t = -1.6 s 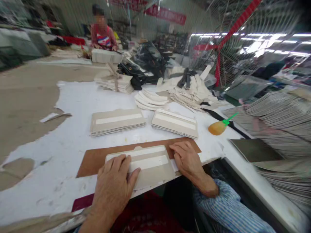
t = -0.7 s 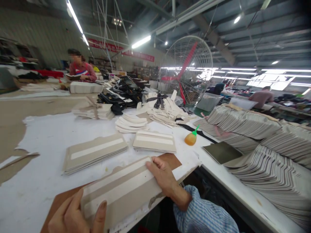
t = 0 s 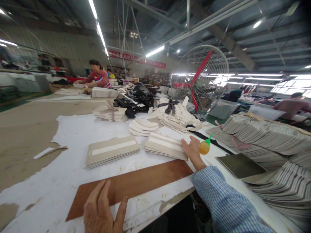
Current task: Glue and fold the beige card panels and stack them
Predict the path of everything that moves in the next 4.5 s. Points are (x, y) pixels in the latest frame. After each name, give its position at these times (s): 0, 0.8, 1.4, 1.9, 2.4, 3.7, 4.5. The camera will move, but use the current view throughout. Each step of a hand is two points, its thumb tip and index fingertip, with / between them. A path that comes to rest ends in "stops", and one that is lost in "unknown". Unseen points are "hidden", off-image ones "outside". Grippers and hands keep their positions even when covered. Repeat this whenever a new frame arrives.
beige card panel: (113, 149) (113, 149) (113, 149) (113, 149) (129, 190) (133, 194) (138, 197)
glue bottle with green nozzle: (205, 147) (205, 147) (205, 147) (205, 147) (205, 147) hidden (143, 172)
left hand: (124, 199)/(107, 180) (125, 200)/(117, 184) (123, 203)/(118, 186) (123, 204)/(119, 188) (117, 229)/(110, 213) (141, 209)/(134, 191) (146, 214)/(135, 194)
right hand: (183, 139)/(186, 136) (154, 143)/(156, 136) (127, 155)/(128, 153) (128, 151)/(131, 154) (150, 201)/(144, 199) unknown

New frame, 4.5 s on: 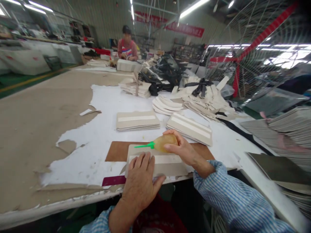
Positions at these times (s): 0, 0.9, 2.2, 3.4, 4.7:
glue bottle with green nozzle: (164, 143) (148, 138) (150, 134) (183, 136) (175, 135)
right hand: (163, 147)/(164, 137) (144, 140)/(146, 136) (149, 134)/(148, 131) (184, 136)/(182, 134) (175, 134)/(174, 131)

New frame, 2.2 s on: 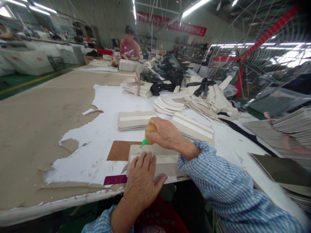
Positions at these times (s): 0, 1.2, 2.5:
glue bottle with green nozzle: (151, 133) (185, 136) (177, 135)
right hand: (150, 133)/(150, 131) (185, 136)/(184, 134) (177, 134)/(175, 131)

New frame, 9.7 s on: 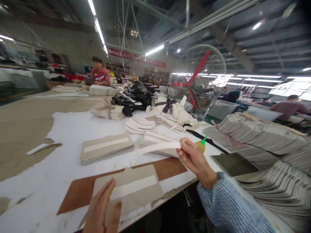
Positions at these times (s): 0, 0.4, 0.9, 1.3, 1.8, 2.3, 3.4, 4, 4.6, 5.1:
white curved strip: (157, 147) (133, 192) (133, 184) (128, 177) (129, 177) (130, 177) (128, 176) (129, 175) (127, 174) (125, 173)
right hand: (181, 143)/(182, 145) (164, 178)/(166, 182) (157, 172)/(160, 173) (150, 168)/(152, 169) (150, 168)/(152, 169) (150, 168)/(153, 169) (150, 167)/(153, 172) (156, 166)/(157, 169) (154, 180)/(155, 167) (150, 165)/(150, 165)

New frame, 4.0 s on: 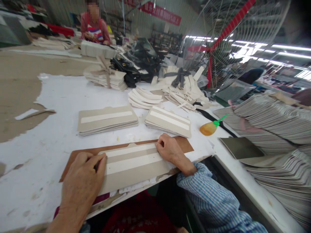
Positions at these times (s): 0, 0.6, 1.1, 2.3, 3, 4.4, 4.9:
beige card panel: (134, 165) (132, 166) (131, 166) (168, 122) stops
beige card panel: (107, 118) (107, 118) (107, 118) (105, 119) (121, 169) (130, 169) (134, 172)
glue bottle with green nozzle: (209, 129) (209, 129) (209, 129) (209, 129) (209, 129) hidden (165, 149)
white curved strip: (131, 150) (129, 149) (127, 149) (169, 116) stops
left hand: (103, 157)/(103, 158) (101, 172)/(94, 159) (95, 173)/(91, 155) (104, 175)/(85, 161) (71, 202)/(23, 199) (136, 180)/(136, 166) (139, 182)/(135, 167)
right hand: (160, 143)/(161, 147) (158, 158)/(160, 145) (157, 144)/(156, 143) (125, 125)/(126, 126) (150, 164)/(146, 162) unknown

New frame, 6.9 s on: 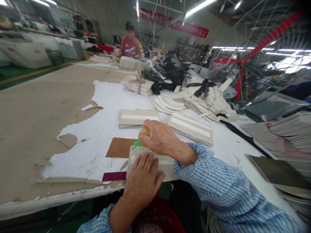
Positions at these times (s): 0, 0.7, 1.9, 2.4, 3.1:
glue bottle with green nozzle: (144, 136) (146, 135) (167, 135) (171, 134) (198, 138)
right hand: (145, 133)/(145, 130) (145, 133)/(145, 129) (166, 133)/(166, 130) (167, 133)/(167, 131) (191, 136)/(192, 136)

